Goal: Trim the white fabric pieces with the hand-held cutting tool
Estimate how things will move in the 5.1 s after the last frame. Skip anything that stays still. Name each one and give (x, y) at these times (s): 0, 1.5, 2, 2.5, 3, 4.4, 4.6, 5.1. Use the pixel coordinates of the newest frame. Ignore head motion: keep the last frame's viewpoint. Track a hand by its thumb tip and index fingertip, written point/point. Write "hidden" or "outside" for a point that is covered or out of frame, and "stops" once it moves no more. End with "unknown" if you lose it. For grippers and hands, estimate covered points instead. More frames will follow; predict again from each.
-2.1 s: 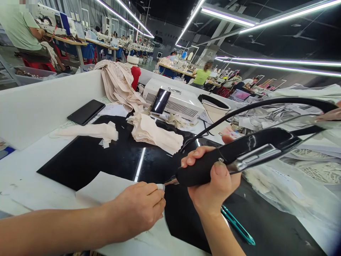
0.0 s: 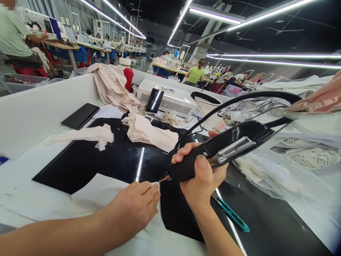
black hand-held cutting tool: (216, 151) (213, 152) (248, 162) (282, 194) (271, 190) (244, 179) (247, 179) (256, 180)
white fabric piece: (113, 196) (112, 196) (116, 189) (129, 196) (134, 200) (127, 190) (126, 188) (125, 187)
left hand: (160, 204)/(159, 192) (157, 205)/(157, 192) (145, 176)/(146, 171) (155, 214)/(160, 209) outside (154, 212)/(159, 202) (153, 211)/(158, 202) (151, 209)/(157, 200)
right hand: (197, 152)/(207, 138) (188, 152)/(199, 140) (220, 158)/(225, 151) (241, 194)/(243, 175) (233, 186)/(238, 176) (215, 177)/(222, 173) (214, 177)/(223, 173) (220, 176)/(228, 170)

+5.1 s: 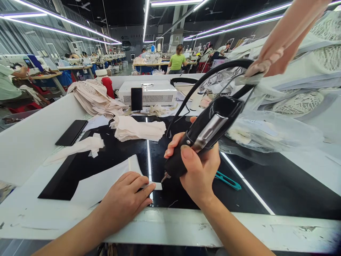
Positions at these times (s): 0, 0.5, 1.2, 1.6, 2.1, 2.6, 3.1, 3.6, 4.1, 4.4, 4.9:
black hand-held cutting tool: (204, 137) (198, 139) (201, 144) (204, 143) (183, 134) (181, 134) (191, 136) (185, 141) (196, 141) (196, 137) (186, 129)
white fabric piece: (111, 178) (110, 178) (109, 179) (108, 179) (105, 179) (102, 179) (103, 179) (104, 179) (104, 180) (112, 176) (127, 194)
left hand: (151, 196)/(154, 187) (151, 196)/(156, 185) (151, 197)/(156, 185) (144, 193)/(148, 185) (147, 194)/(148, 186) (146, 193)/(148, 185) (145, 193)/(147, 184) (145, 193)/(147, 184) (144, 193)/(147, 184) (130, 184)/(137, 179) (134, 182)/(136, 186)
right hand: (177, 143)/(187, 138) (173, 145)/(183, 142) (176, 151)/(185, 145) (177, 152)/(186, 141) (162, 141)/(172, 129) (161, 140)/(171, 126) (169, 142)/(180, 128) (163, 148)/(173, 135) (171, 147)/(185, 128) (173, 140)/(183, 133) (166, 132)/(176, 129)

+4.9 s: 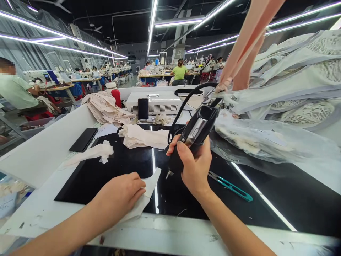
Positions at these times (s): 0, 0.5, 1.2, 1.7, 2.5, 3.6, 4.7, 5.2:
black hand-held cutting tool: (193, 138) (181, 140) (176, 142) (174, 147) (172, 150) (185, 154) (159, 132) (164, 135)
white fabric piece: (137, 199) (134, 198) (133, 200) (133, 200) (133, 201) (130, 199) (128, 204) (128, 204)
left hand: (142, 189)/(144, 193) (147, 195)/(153, 181) (148, 197)/(151, 183) (148, 199)/(156, 181) (146, 201)/(153, 176) (140, 178)/(143, 178) (138, 181)/(142, 182) (137, 184)/(142, 182)
right hand: (174, 140)/(183, 138) (164, 141)/(174, 139) (158, 144)/(165, 142) (155, 152)/(160, 145) (154, 154)/(160, 148) (165, 162)/(173, 142) (144, 137)/(154, 123) (147, 140)/(157, 126)

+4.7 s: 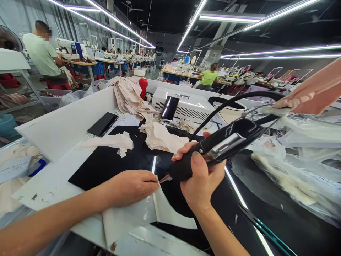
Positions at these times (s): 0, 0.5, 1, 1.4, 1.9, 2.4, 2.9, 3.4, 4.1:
black hand-held cutting tool: (214, 149) (228, 158) (252, 168) (248, 174) (251, 180) (296, 198) (270, 194) hidden (313, 220)
white fabric piece: (140, 210) (140, 211) (139, 212) (139, 213) (139, 213) (140, 214) (139, 213) (142, 201) (140, 199)
left hand: (156, 189)/(157, 190) (154, 192)/(158, 191) (156, 196)/(159, 192) (157, 203)/(159, 200) (154, 203)/(160, 203) (154, 204)/(159, 204) (153, 202)/(160, 203) (169, 219)/(169, 218) (162, 219)/(169, 218)
right hand: (190, 149)/(205, 134) (196, 156)/(211, 139) (208, 161)/(222, 146) (203, 163)/(218, 147) (202, 166)/(217, 150) (219, 175)/(235, 156) (205, 173)/(213, 171) (250, 203)/(261, 177) (217, 183)/(229, 183)

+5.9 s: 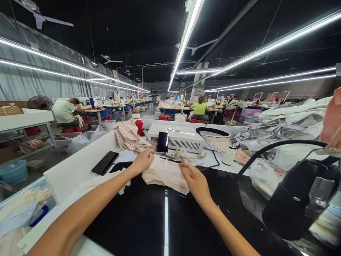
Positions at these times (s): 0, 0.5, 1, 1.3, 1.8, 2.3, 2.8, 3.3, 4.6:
black hand-held cutting tool: (298, 199) (298, 199) (298, 199) (298, 199) (298, 199) (298, 199) (298, 199) (298, 199) (259, 195)
white fabric piece: (104, 181) (104, 181) (107, 181) (105, 181) (109, 183) (100, 180) (89, 229) (120, 247) (147, 251)
left hand: (156, 156)/(154, 155) (132, 163)/(127, 163) (120, 173)/(117, 172) (118, 169)/(116, 171) (123, 181)/(122, 182) (115, 164)/(116, 167) (137, 186)/(135, 194) (154, 202)/(145, 210) outside
right hand: (182, 167)/(177, 166) (166, 179)/(162, 175) (154, 202)/(148, 203) (149, 207)/(143, 209) (143, 215)/(138, 219) (142, 217)/(136, 220) (134, 206)/(133, 194) (133, 243)/(146, 253) (245, 215)/(244, 191)

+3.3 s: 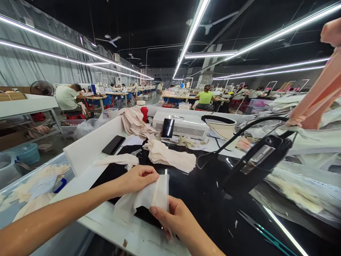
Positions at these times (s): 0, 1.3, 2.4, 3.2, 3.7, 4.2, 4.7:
black hand-held cutting tool: (257, 165) (257, 164) (196, 150) (198, 151) (196, 150) stops
white fabric piece: (147, 197) (157, 211) (151, 211) stops
left hand: (164, 176)/(154, 183) (189, 232)/(188, 228) (202, 238)/(194, 223) (200, 237)/(194, 223) (198, 233)/(193, 222) (200, 238)/(193, 221) (197, 235)/(192, 219)
right hand: (147, 204)/(156, 213) (247, 186)/(248, 169) (214, 164)/(218, 154) (215, 164)/(217, 155) (213, 166)/(216, 156) stops

